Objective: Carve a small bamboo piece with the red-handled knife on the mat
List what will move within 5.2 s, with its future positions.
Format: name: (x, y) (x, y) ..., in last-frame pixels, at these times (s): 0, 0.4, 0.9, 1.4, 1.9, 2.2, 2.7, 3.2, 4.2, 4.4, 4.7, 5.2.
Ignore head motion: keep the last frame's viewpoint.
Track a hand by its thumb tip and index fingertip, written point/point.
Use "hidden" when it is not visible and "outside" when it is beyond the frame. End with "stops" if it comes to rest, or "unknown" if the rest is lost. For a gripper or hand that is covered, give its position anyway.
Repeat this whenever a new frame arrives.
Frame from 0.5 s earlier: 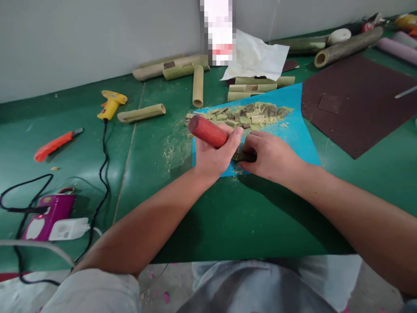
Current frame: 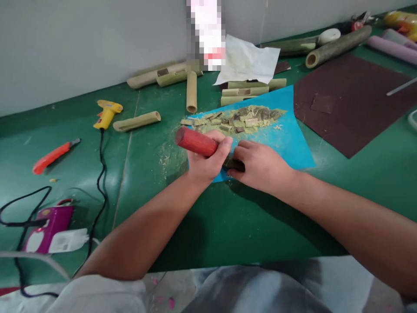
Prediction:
red-handled carving knife: (201, 146) (203, 146) (208, 133) (204, 137) (201, 145) (204, 144) (201, 145) (188, 144) (189, 143) (184, 139) (197, 143) (202, 141)
small dark green bamboo piece: (231, 163) (231, 164) (233, 159) (234, 155) (235, 156) (235, 155) (235, 155) (232, 156) (231, 156) (230, 156) (232, 156) (234, 155)
left hand: (232, 138)/(227, 152) (232, 139)/(227, 153) (237, 136)/(230, 144) (234, 147)/(230, 146) (230, 147)/(226, 156) (238, 146)/(234, 150) (233, 145)/(231, 152) (218, 143)/(219, 154) (217, 143)/(219, 152) (212, 140)/(215, 150) (228, 139)/(228, 146) (234, 135)/(226, 143)
right hand: (232, 170)/(234, 165) (232, 170)/(233, 164) (238, 163)/(237, 160) (242, 158)/(234, 153) (240, 159)/(235, 156) (241, 159)/(238, 157) (240, 159)/(237, 156) (239, 160)/(237, 155) (239, 160)/(238, 155) (239, 160)/(238, 155) (241, 159)/(238, 155) (235, 162)/(241, 162)

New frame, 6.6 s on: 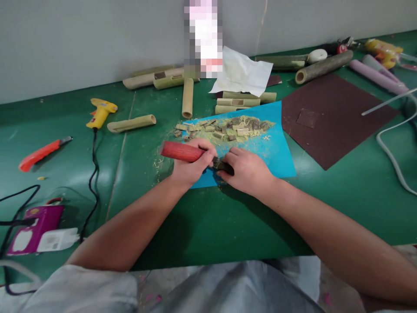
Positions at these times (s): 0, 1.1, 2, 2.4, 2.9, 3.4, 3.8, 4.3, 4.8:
red-handled carving knife: (187, 154) (191, 154) (205, 145) (197, 141) (198, 145) (198, 145) (193, 145) (196, 143) (201, 146)
left hand: (216, 150)/(213, 157) (218, 151)/(217, 158) (226, 145)/(215, 156) (221, 144)/(208, 158) (222, 144)/(215, 156) (221, 144)/(215, 156) (220, 143)/(213, 158) (219, 143)/(214, 157) (223, 146)/(216, 157)

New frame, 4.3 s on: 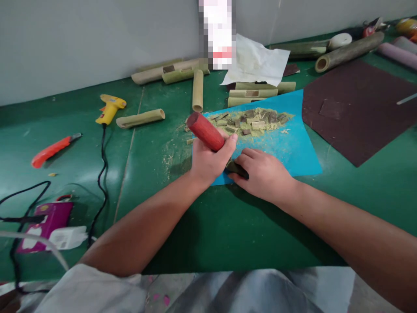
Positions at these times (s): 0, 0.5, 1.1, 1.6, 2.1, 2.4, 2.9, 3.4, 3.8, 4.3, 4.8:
red-handled carving knife: (210, 136) (216, 139) (212, 136) (211, 135) (219, 134) (207, 130) (215, 135) (208, 134) (212, 137) (206, 137) (215, 137)
left hand: (235, 135)/(230, 152) (240, 139)/(232, 151) (233, 141)/(223, 157) (237, 133)/(230, 150) (238, 139)/(229, 153) (235, 133)/(227, 152) (241, 136)/(231, 152) (236, 135)/(229, 155) (239, 137)/(230, 155) (232, 140)/(221, 159) (241, 138)/(231, 154)

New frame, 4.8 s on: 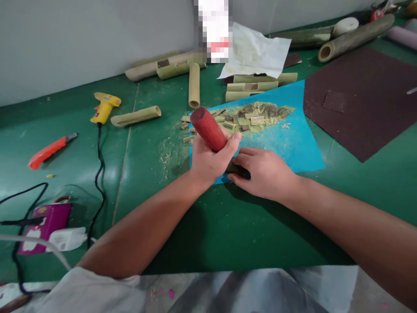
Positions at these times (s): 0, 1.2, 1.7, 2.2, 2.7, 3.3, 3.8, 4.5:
red-handled carving knife: (212, 134) (215, 137) (207, 132) (210, 134) (218, 136) (208, 131) (210, 134) (221, 147)
left hand: (239, 134)/(230, 152) (243, 135)/(230, 152) (239, 128)/(228, 151) (239, 132)/(228, 151) (238, 140)/(222, 154) (240, 132)/(227, 151) (239, 135)/(231, 149) (246, 145)/(237, 155)
right hand: (232, 175)/(235, 171) (232, 173)/(232, 169) (232, 173)/(235, 172) (231, 174)/(234, 171) (229, 175)/(229, 170) (232, 172)/(235, 170) (239, 160)/(244, 159) (299, 114)/(300, 113)

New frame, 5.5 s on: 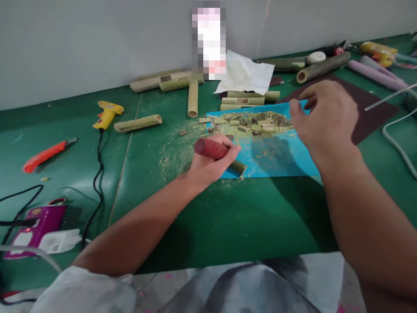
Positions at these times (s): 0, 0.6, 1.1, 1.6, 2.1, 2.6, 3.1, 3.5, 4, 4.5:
red-handled carving knife: (214, 150) (207, 144) (200, 138) (199, 139) (201, 137) (202, 132) (195, 130) (202, 130) (194, 126) (199, 129)
small dark green bamboo piece: (235, 165) (230, 161) (226, 159) (227, 160) (225, 161) (224, 163) stops
left hand: (238, 148)/(232, 155) (230, 139)/(225, 148) (224, 134)/(219, 146) (224, 135)/(218, 148) (225, 135)/(219, 147) (224, 132)/(218, 149) (223, 125)/(215, 144) (226, 129)/(218, 146) (215, 129)/(211, 144) (222, 129)/(217, 145)
right hand: (293, 103)/(297, 100) (233, 166)/(238, 165) (239, 165)/(238, 160) (234, 166)/(237, 166) (231, 169)/(235, 168) (226, 172)/(232, 171) stops

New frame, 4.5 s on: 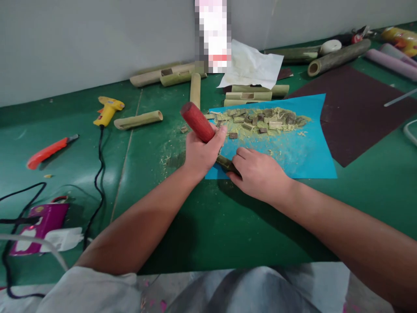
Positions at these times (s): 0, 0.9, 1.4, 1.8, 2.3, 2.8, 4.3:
red-handled carving knife: (201, 127) (200, 125) (204, 131) (192, 122) (197, 149) (205, 166) (203, 165)
small dark green bamboo piece: (225, 163) (226, 164) (231, 160) (233, 158) (230, 165) (237, 162) (235, 164)
left hand: (227, 127)/(221, 144) (226, 122)/(218, 142) (230, 129)/(222, 145) (229, 117)/(223, 138) (221, 148)/(217, 141) (227, 165)/(229, 160) (227, 163)/(229, 162)
right hand: (231, 171)/(235, 170) (232, 171)/(235, 170) (238, 166)/(238, 162) (247, 160)/(242, 154) (243, 165)/(239, 159) (243, 165)/(237, 160) (241, 167)/(236, 162)

